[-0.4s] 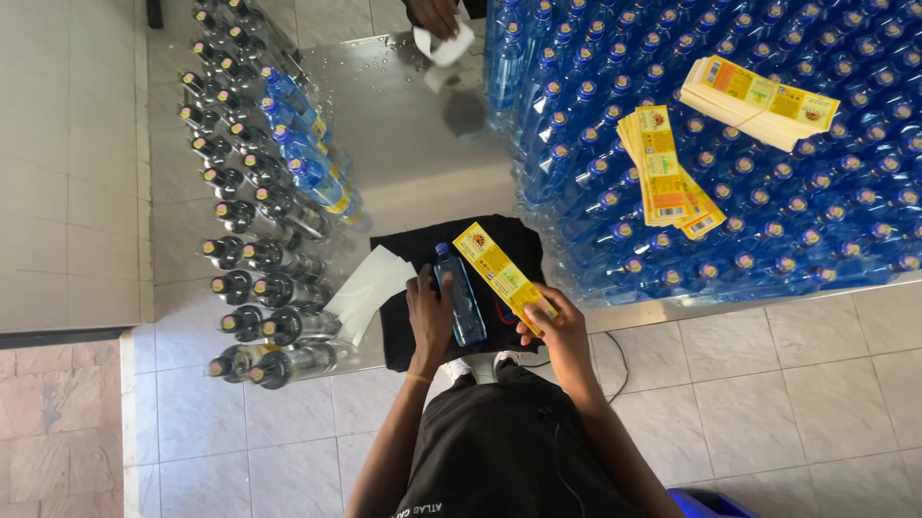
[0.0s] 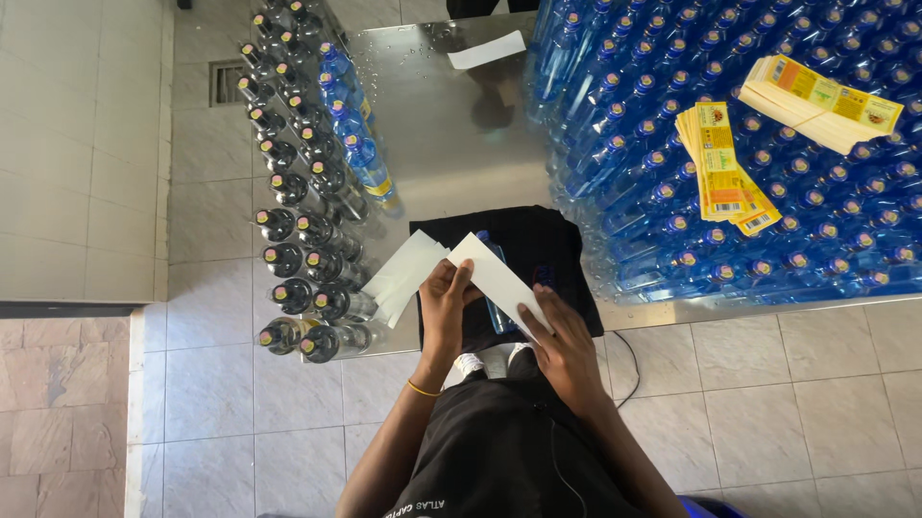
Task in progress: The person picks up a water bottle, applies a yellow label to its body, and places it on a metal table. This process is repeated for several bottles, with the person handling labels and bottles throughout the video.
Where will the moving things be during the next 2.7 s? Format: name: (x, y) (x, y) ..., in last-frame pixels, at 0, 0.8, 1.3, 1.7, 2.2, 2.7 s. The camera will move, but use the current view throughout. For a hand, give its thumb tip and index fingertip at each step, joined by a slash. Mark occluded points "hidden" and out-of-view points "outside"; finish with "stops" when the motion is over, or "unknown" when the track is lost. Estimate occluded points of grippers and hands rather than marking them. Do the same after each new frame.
yellow label with white backing: (498, 283) (508, 285) (492, 298) (536, 290) (543, 249) (587, 262)
left hand: (469, 261)/(476, 271) (490, 278)/(495, 277) (480, 280)/(484, 282) (523, 291)/(522, 268) (527, 270)/(518, 265) (563, 261)/(559, 259)
right hand: (526, 327)/(518, 304) (500, 297)/(500, 266) (483, 310)/(485, 277) (547, 263)/(549, 242) (534, 287)/(530, 249) (571, 278)/(569, 241)

